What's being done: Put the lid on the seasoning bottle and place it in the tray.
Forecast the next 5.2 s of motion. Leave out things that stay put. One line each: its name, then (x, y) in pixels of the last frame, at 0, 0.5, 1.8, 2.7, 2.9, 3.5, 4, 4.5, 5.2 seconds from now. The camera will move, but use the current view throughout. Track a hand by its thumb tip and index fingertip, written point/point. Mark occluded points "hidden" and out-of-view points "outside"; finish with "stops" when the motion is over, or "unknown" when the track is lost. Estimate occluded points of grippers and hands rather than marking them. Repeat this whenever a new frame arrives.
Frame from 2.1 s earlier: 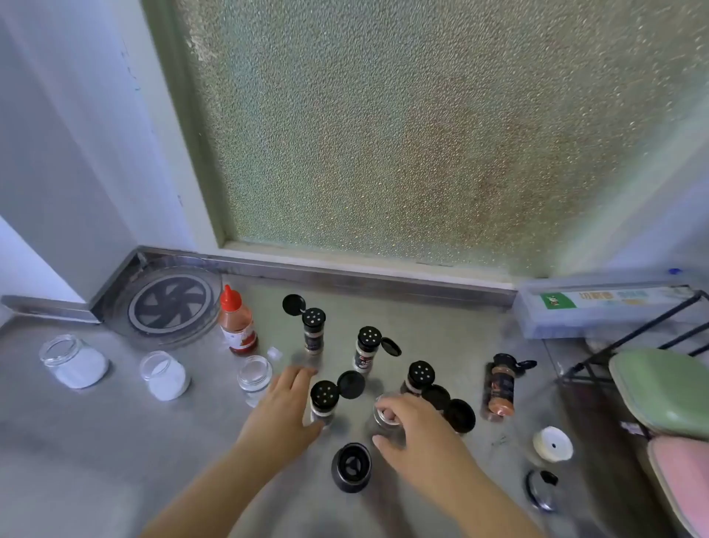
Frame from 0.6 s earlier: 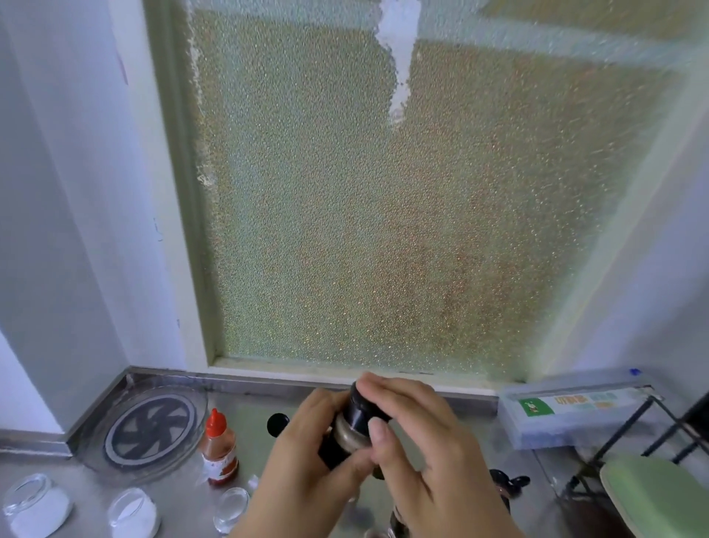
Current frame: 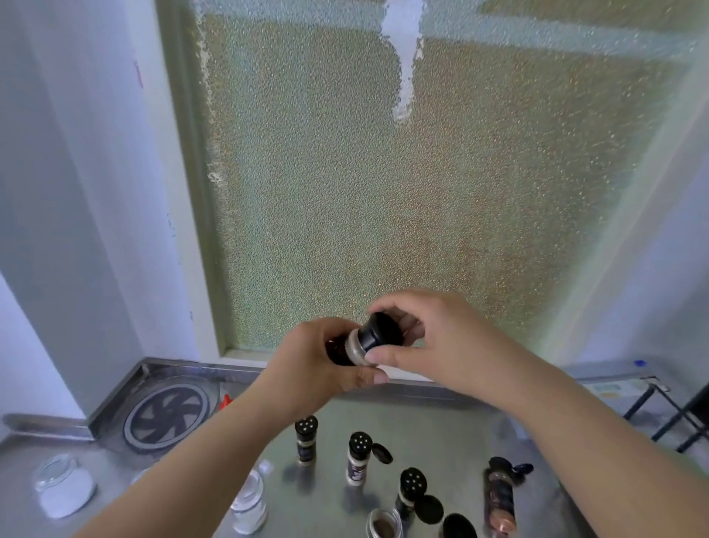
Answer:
black-capped seasoning shaker: (360, 342) (366, 360) (235, 375) (151, 425) (155, 423) stops
black-capped seasoning shaker: (306, 440) (306, 440) (306, 440) (306, 440) (305, 439) (313, 421) (362, 414) (358, 408) (363, 381)
left hand: (391, 383)/(376, 342) (392, 388)/(375, 348) (261, 394)/(254, 360) (160, 418)/(144, 410) (164, 423)/(147, 395) (297, 436)/(291, 399) (372, 420)/(380, 394) (379, 397)/(384, 385) (383, 414)/(370, 377)
right hand: (361, 358)/(360, 317) (372, 350)/(369, 346) (230, 408)/(238, 318) (270, 435)/(277, 407) (283, 427)/(286, 394) (301, 401)/(309, 399) (350, 394)/(349, 346) (366, 379)/(358, 346) (358, 397)/(361, 362)

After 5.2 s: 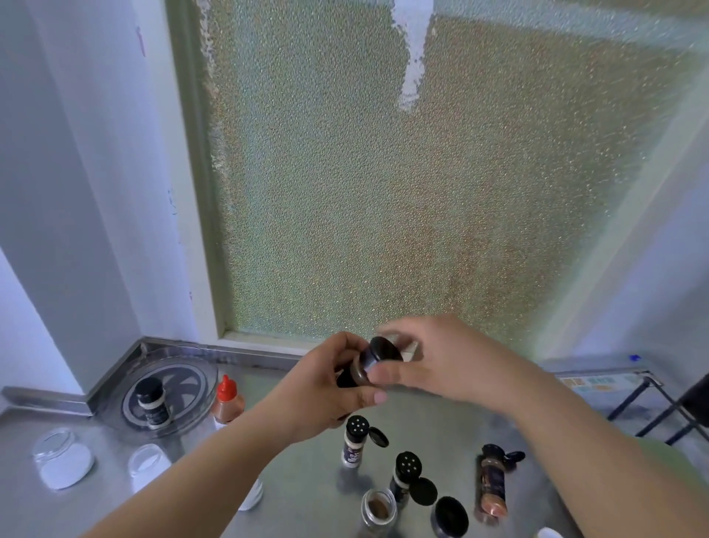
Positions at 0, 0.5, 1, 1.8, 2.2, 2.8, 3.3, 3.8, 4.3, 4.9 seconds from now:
black-capped seasoning shaker: (364, 364) (354, 378) (338, 372) (184, 348) (106, 387) (138, 405) stops
black-capped seasoning shaker: (354, 441) (354, 441) (354, 441) (354, 441) (354, 441) (354, 441) (354, 441) (355, 438) (361, 392) (340, 363)
left hand: (385, 396)/(372, 360) (372, 410)/(361, 370) (356, 393)/(345, 369) (189, 358)/(180, 329) (110, 387)/(106, 368) (133, 407)/(131, 379) (299, 403)/(307, 376) (363, 447)/(360, 412) (376, 401)/(368, 385) (374, 350)/(350, 329)
right hand: (362, 378)/(364, 344) (350, 384)/(356, 359) (334, 380)/(337, 358) (219, 356)/(225, 315) (167, 375)/(172, 356) (183, 396)/(182, 381) (306, 419)/(306, 399) (418, 461)/(415, 442) (397, 375)/(390, 403) (358, 319)/(355, 312)

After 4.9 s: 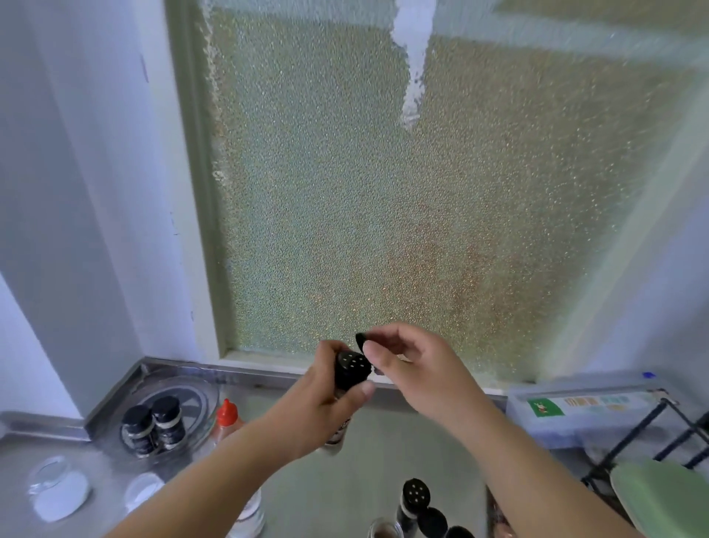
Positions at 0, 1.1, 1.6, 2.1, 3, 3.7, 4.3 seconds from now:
black-capped seasoning shaker: (343, 394) (354, 374) (354, 333) (345, 360) (349, 365) (325, 371) (297, 378)
left hand: (379, 379)/(353, 356) (390, 396)/(378, 356) (385, 370)/(344, 324) (362, 388)/(353, 353) (361, 388)/(358, 345) (341, 396)/(342, 356) (310, 402)/(307, 361)
right hand: (361, 347)/(358, 339) (362, 381)/(355, 352) (354, 349)/(361, 317) (356, 364)/(362, 335) (367, 340)/(353, 334) (340, 370)/(329, 346) (304, 385)/(300, 351)

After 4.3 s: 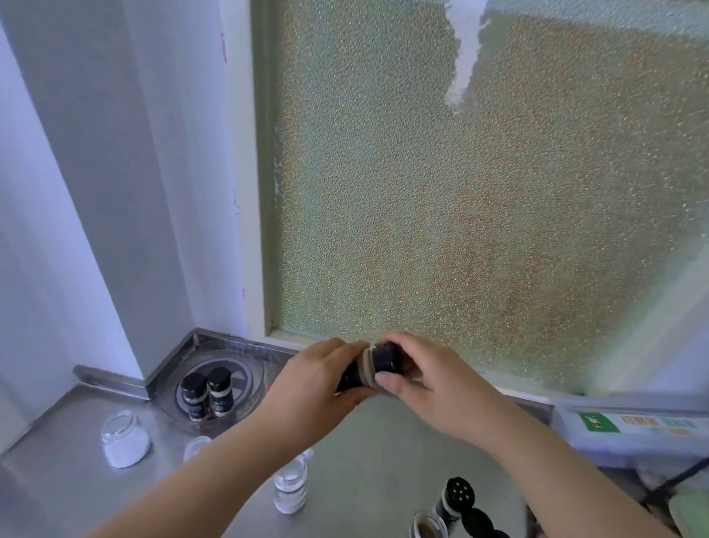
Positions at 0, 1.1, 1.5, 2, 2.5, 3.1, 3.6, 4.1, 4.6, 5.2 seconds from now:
black-capped seasoning shaker: (368, 366) (177, 369) (175, 393) stops
black-capped seasoning shaker: (453, 502) (453, 502) (453, 502) (453, 502) (453, 502) (459, 485) (472, 427) (453, 405) (439, 386) (437, 390)
left hand: (378, 391)/(370, 349) (178, 366)/(179, 348) (172, 388)/(173, 375) (220, 363)/(226, 323) (441, 481)/(451, 446) (463, 496)/(467, 473) (501, 453)/(491, 415) (459, 426)/(448, 391) (468, 423)/(439, 395) (474, 431)/(439, 379)
right hand: (373, 373)/(367, 339) (282, 371)/(291, 360) (305, 382)/(315, 374) (426, 416)/(429, 394) (478, 533)/(478, 476) (477, 490)/(475, 482) (471, 410)/(467, 405) (445, 425)/(445, 388) (449, 396)/(451, 365) (450, 404)/(441, 330)

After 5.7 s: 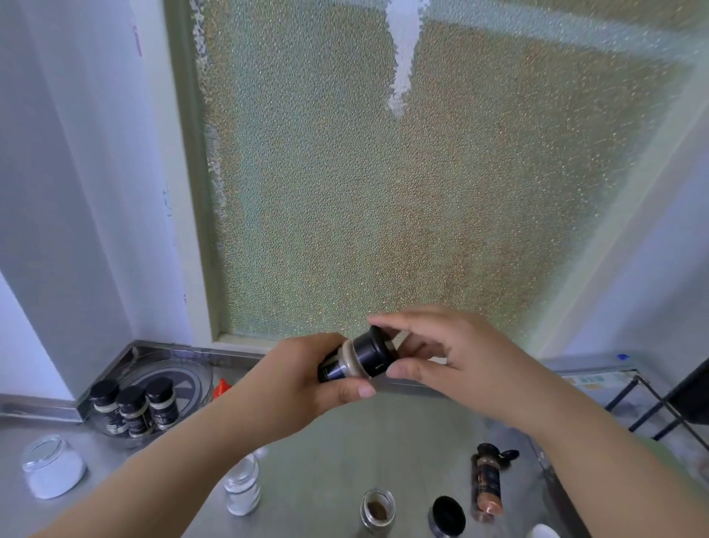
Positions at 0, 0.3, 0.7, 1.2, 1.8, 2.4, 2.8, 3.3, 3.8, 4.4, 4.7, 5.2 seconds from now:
black-capped seasoning shaker: (357, 357) (369, 368) (353, 368) (322, 364) (194, 381) (183, 374) (183, 392) stops
left hand: (379, 393)/(340, 375) (389, 408)/(346, 372) (374, 412)/(336, 381) (340, 403)/(310, 380) (196, 400)/(184, 377) (135, 388)/(140, 380) (144, 388)/(147, 380) (293, 370)/(297, 365) (398, 439)/(406, 438) (344, 477)/(357, 465) (335, 501)/(352, 488) (431, 466)/(446, 461)
right hand: (380, 371)/(358, 324) (397, 336)/(391, 378) (372, 385)/(352, 338) (327, 377)/(317, 333) (179, 389)/(177, 353) (172, 374)/(171, 351) (178, 371)/(177, 353) (349, 298)/(325, 298) (436, 411)/(428, 415) (396, 456)/(387, 455) (421, 484)/(414, 480) (479, 507)/(471, 500)

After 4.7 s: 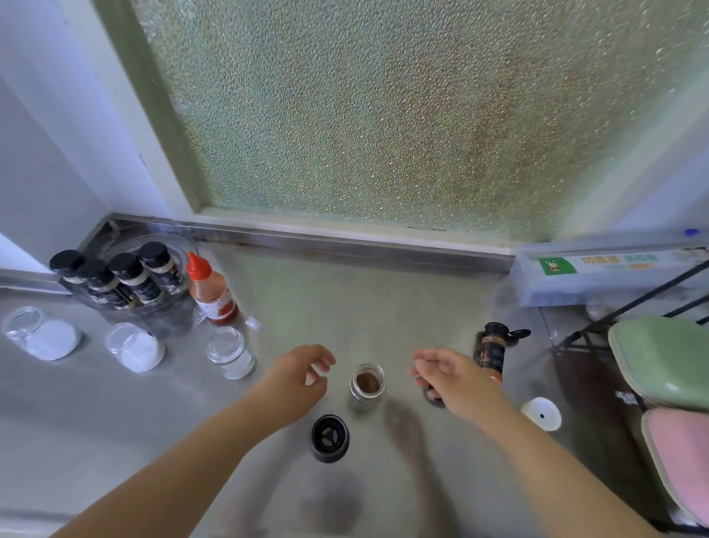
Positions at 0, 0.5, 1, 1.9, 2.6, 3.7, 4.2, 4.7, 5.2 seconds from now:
orange spice bottle with black flip cap: (492, 352) (492, 352) (490, 352) (311, 238) (236, 223) (280, 258) (282, 246) (271, 254) (248, 258)
left hand: (320, 376)/(337, 365) (428, 348)/(446, 344) (434, 331)/(453, 326) (350, 252)/(331, 224) (283, 241)/(267, 215) (299, 289)/(298, 242) (303, 279)/(298, 232) (291, 285)/(286, 238) (275, 286)/(262, 256)
right hand: (416, 363)/(409, 359) (477, 387)/(470, 379) (482, 350)/(494, 351) (341, 246)/(361, 158) (240, 211)/(218, 170) (269, 198)/(307, 259) (271, 241)/(287, 208) (270, 246)/(274, 230) (227, 246)/(265, 237)

